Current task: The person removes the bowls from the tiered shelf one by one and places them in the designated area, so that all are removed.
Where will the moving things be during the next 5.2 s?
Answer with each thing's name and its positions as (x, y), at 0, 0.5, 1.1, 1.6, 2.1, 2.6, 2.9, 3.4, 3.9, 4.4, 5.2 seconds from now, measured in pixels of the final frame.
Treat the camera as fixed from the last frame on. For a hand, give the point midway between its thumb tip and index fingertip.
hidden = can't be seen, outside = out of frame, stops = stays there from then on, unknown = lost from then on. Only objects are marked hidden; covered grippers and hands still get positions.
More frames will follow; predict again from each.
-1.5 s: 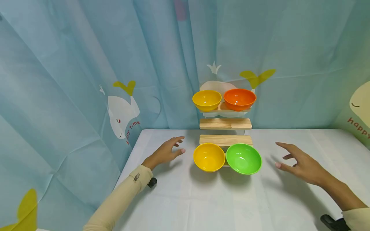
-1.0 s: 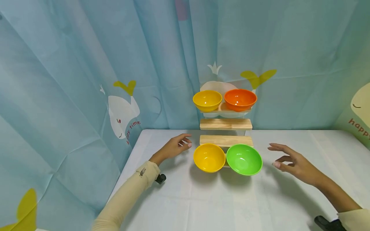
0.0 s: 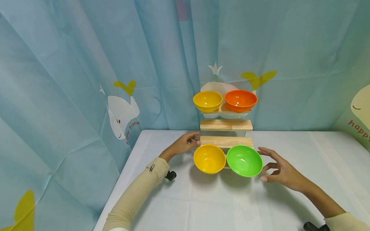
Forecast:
right hand: (267, 163) (266, 164) (265, 165) (264, 165) (261, 164) stops

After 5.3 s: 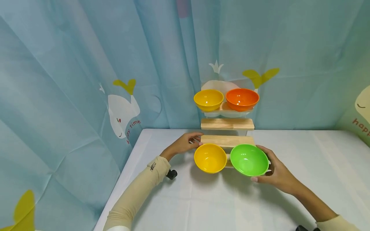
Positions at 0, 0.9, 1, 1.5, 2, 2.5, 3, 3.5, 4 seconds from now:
green bowl: (250, 160) (251, 163) (251, 164) (248, 168) (242, 177) (233, 188) (226, 194) (216, 198) (204, 203)
right hand: (261, 162) (263, 164) (263, 165) (261, 168) (255, 175) (247, 184) (238, 189) (229, 194) (216, 199)

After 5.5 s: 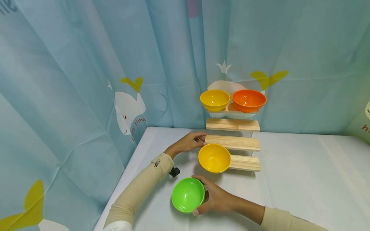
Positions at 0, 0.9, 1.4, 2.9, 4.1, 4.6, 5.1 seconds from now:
right hand: (200, 192) (199, 193) (201, 194) (238, 200) (243, 160) (235, 159) (228, 158)

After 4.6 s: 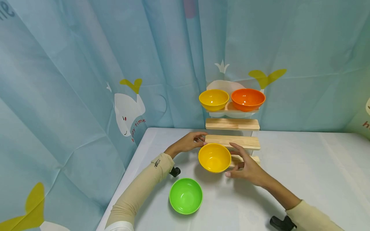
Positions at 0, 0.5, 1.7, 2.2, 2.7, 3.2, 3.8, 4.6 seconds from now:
yellow bowl: (214, 158) (214, 158) (214, 158) (217, 158) (221, 156) (224, 158) (229, 163) (233, 171)
right hand: (235, 158) (228, 158) (224, 158) (226, 158) (230, 157) (233, 158) (238, 163) (243, 171)

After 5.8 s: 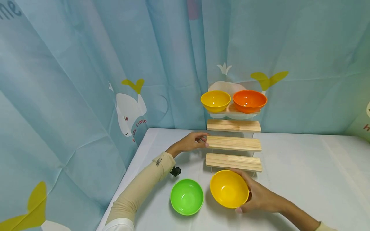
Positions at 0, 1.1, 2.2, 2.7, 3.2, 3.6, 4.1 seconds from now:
yellow bowl: (230, 189) (226, 201) (225, 205) stops
right hand: (241, 188) (236, 198) (236, 201) (235, 202) (236, 202) (237, 200) (246, 189)

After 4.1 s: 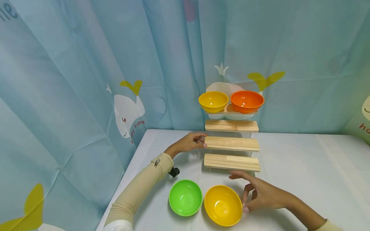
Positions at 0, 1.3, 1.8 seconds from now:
right hand: (244, 189) (277, 109) (270, 100)

